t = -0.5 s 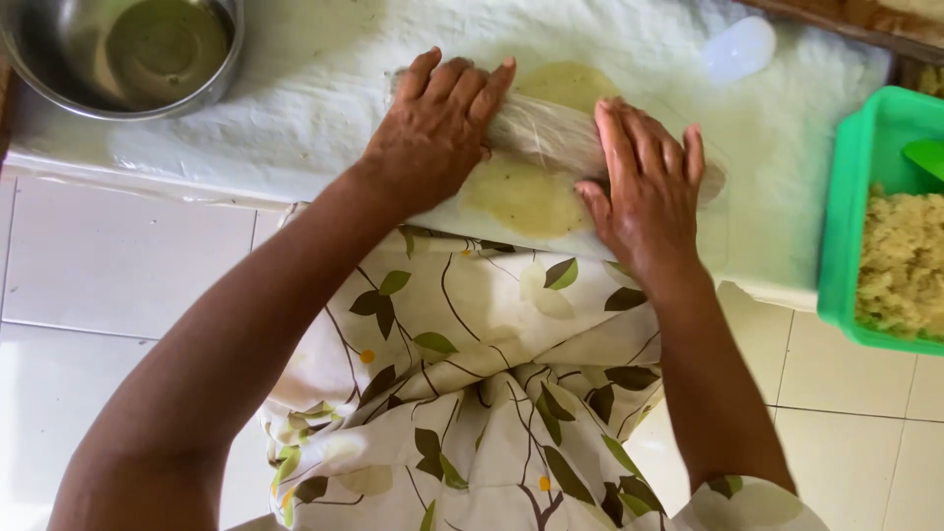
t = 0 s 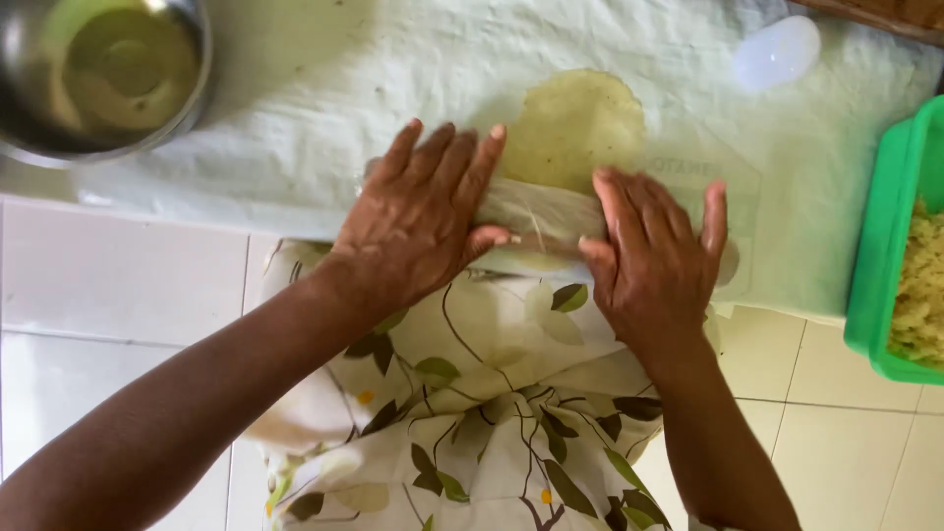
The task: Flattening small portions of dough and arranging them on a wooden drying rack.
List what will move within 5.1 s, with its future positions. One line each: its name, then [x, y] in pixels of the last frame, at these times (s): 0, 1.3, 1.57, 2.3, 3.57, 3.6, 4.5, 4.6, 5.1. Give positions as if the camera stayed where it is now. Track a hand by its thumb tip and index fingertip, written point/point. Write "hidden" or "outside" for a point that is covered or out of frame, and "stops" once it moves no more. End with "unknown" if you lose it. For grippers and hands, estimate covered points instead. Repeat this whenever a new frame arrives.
plastic-wrapped wooden rolling pin: [546, 220] [560, 188] [576, 140] [581, 145] [570, 178] [570, 178] [581, 180] [574, 201] [570, 224]
left hand: [509, 240]/[498, 134] [488, 210]/[502, 120] [565, 97]/outside [526, 149]/[517, 56] [537, 169]/[522, 78] [537, 175]/[523, 79] [549, 154]/[540, 65] [542, 192]/[523, 118] [521, 250]/[534, 181]
right hand: [585, 235]/[606, 176] [587, 230]/[606, 154] [615, 117]/[644, 45] [623, 157]/[631, 98] [646, 181]/[665, 118] [644, 186]/[666, 122] [627, 171]/[638, 105] [623, 210]/[640, 144] [610, 265]/[622, 204]

